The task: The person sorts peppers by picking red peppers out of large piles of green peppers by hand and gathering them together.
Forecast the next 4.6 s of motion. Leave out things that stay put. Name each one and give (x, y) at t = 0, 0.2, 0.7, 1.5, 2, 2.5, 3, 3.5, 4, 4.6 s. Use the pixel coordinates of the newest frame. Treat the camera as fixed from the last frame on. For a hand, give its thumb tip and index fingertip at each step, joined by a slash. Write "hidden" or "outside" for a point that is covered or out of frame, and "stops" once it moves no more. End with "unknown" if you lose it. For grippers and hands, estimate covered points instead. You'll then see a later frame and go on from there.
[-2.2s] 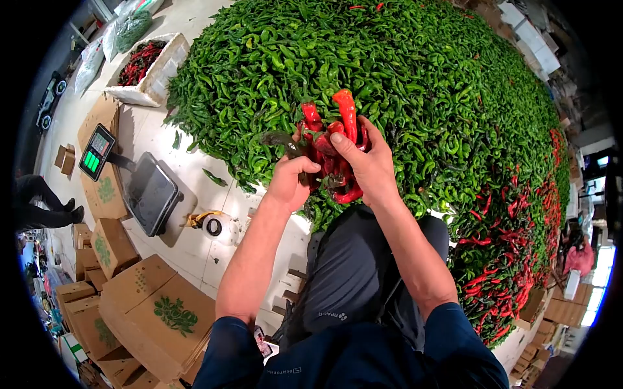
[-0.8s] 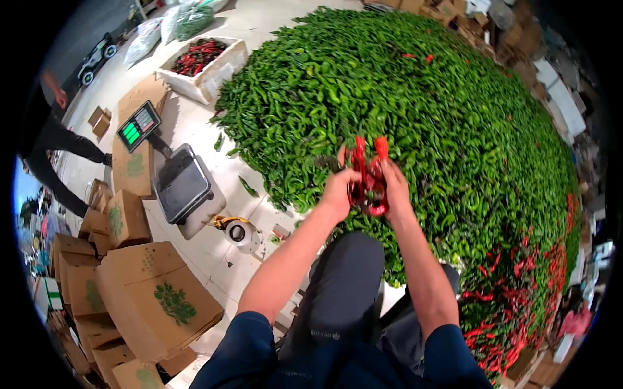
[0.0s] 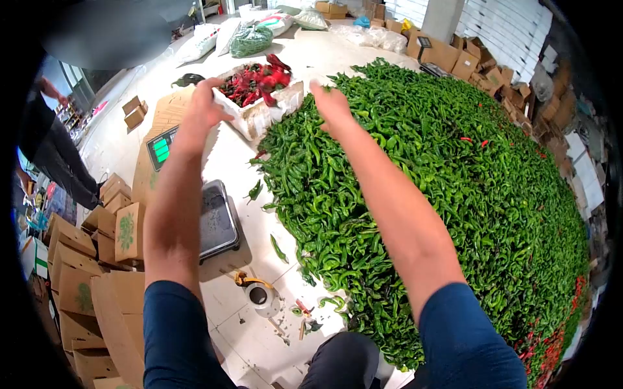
dark green pepper: (190, 80) (221, 134) (469, 355) hidden hidden hidden hidden hidden hidden hidden
left hand: (239, 108)/(225, 91) (248, 158)/(250, 154) (451, 359)/(463, 343) outside/(426, 381) (414, 383)/(425, 374) (418, 386)/(422, 375) (417, 387)/(421, 376) (408, 382)/(414, 375) outside/(430, 385) outside/(449, 388)
right hand: (316, 93)/(325, 102) (348, 206)/(350, 206) (460, 361)/(465, 347) outside outside (433, 384)/(438, 383) (441, 381)/(445, 377) outside outside outside

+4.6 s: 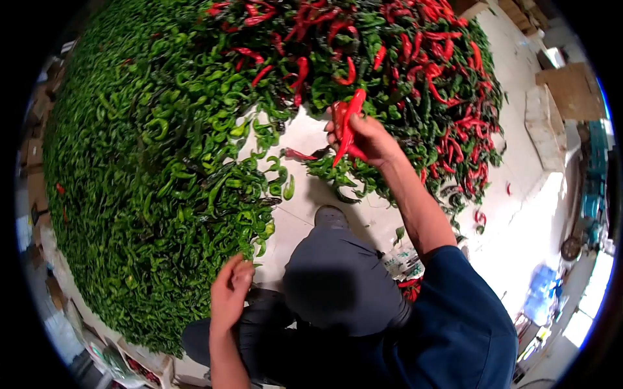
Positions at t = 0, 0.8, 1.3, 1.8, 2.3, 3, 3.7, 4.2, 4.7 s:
bunch of red peppers: (347, 126) (262, 166) (268, 170) (246, 189) (260, 217) (263, 182) (276, 160) (266, 156) (270, 175)
wrinkled dark red pepper: (300, 156) (300, 156) (300, 156) (300, 156) (287, 152) (278, 153) (274, 152) hidden hidden
left hand: (249, 277)/(240, 255) (240, 163)/(242, 151) (250, 164)/(254, 154) (221, 171)/(237, 164) (258, 199)/(259, 191) (261, 160)/(263, 146) (269, 150)/(269, 140) (260, 152)/(262, 139) (275, 168)/(270, 154)
right hand: (356, 115)/(331, 112) (275, 152)/(261, 146) (276, 154)/(265, 153) (449, 280)/(442, 279) (294, 154)/(293, 151) (279, 151)/(271, 145) (291, 134)/(279, 139) (279, 149)/(280, 133) (341, 72)/(351, 63)

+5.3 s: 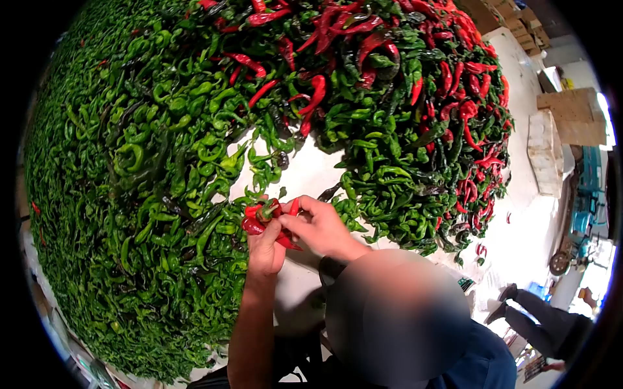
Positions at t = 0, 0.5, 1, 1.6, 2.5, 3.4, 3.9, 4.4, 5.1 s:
bunch of red peppers: (267, 222) (270, 252) (247, 267) (245, 269) (246, 269) (244, 271) (242, 275) (244, 273) (254, 249)
long bent red pepper: (316, 92) (319, 87) (295, 126) (298, 187) (284, 160) (282, 157) (294, 176) (307, 189) (275, 245)
slim dark red pepper: (306, 124) (306, 124) (306, 124) (306, 124) (295, 147) (289, 146) hidden hidden hidden
red and green pepper: hidden hidden hidden hidden (298, 209) (298, 209) (298, 209) (315, 210) hidden
left hand: (275, 221)/(267, 199) (275, 246)/(269, 229) (252, 261)/(246, 248) (249, 262)/(243, 250) (249, 263)/(246, 252) (245, 263)/(242, 254) (243, 269)/(236, 256) (247, 270)/(240, 254) (257, 251)/(249, 224)
right hand: (282, 220)/(285, 216) (301, 95)/(328, 99) (305, 136)/(308, 124) (315, 189)/(311, 178) (294, 150)/(308, 144) (294, 154)/(303, 144) (295, 191)/(300, 182) (307, 203)/(310, 188) (270, 251)/(265, 234)

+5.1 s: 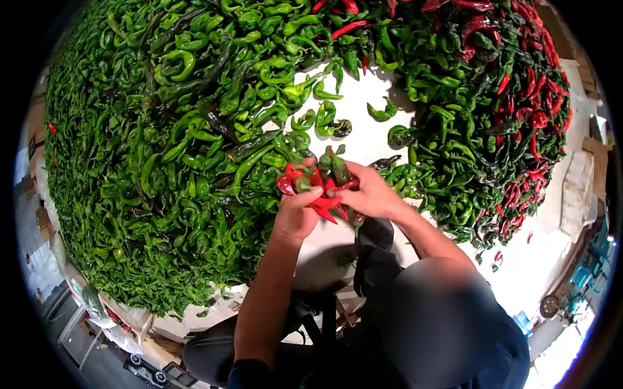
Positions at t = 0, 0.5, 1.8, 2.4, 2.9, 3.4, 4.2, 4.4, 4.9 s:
bunch of red peppers: (313, 189) (302, 200) (263, 225) (253, 223) (172, 352) outside (206, 342) (178, 348) (126, 366)
left hand: (318, 192)/(312, 159) (316, 209)/(302, 164) (256, 237)/(272, 194) (242, 241)/(270, 192) (177, 387)/(152, 337) outside (205, 351)/(198, 339) (175, 358)/(169, 352) (144, 348)/(142, 342)
right hand: (334, 195)/(330, 174) (299, 192)/(323, 148) (297, 115)/(297, 109) (350, 129)/(351, 129) (487, 288)/(487, 284) (473, 305)/(471, 304) (230, 344)/(241, 338) (176, 352)/(180, 345) (159, 350)/(161, 343)

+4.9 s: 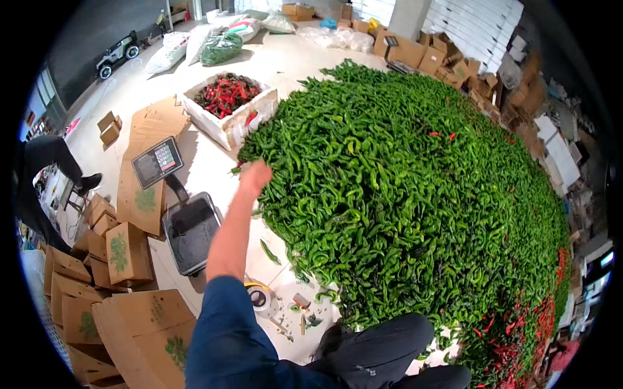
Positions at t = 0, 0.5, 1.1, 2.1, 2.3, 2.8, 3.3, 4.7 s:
left hand: (260, 163)/(264, 162) (323, 325)/(323, 326) (323, 334)/(323, 336) (319, 338)/(317, 337) (324, 339)/(323, 337) (312, 337)/(310, 334) (321, 332)/(321, 329) (336, 300)/(336, 298)
right hand: (376, 269)/(379, 273) (399, 337)/(400, 340) (406, 382)/(404, 384) outside outside outside outside outside

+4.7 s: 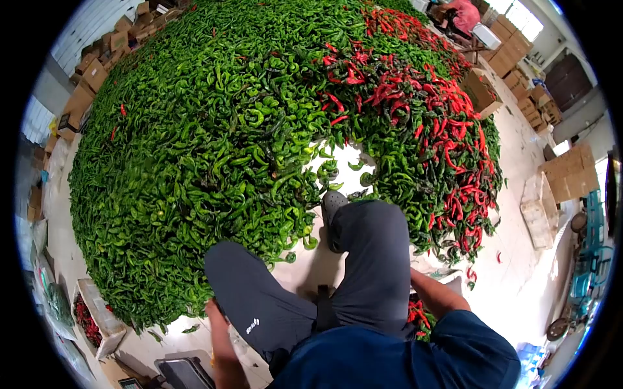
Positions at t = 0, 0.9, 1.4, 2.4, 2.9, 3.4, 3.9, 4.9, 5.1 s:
bunch of red peppers: hidden (348, 69) (336, 77) (308, 154) (299, 162) (293, 139) (284, 137) (288, 158) (283, 161)
pair of bright red peppers: hidden (322, 58) (322, 58) (322, 58) (324, 59) (327, 51) (287, 133) hidden hidden
left hand: (221, 299)/(221, 296) (280, 183)/(280, 182) (296, 158)/(285, 144) (304, 140)/(299, 139) (288, 150)/(292, 150) (286, 132)/(291, 130) (277, 139)/(278, 136) (287, 156)/(288, 151) (280, 159)/(280, 155)
right hand: (378, 259)/(383, 249) (348, 75)/(349, 56) (338, 83)/(337, 75) (293, 124)/(290, 130) (324, 64)/(329, 56) (330, 53)/(334, 48) (294, 140)/(290, 129) (309, 82)/(311, 80) (303, 89)/(302, 89)

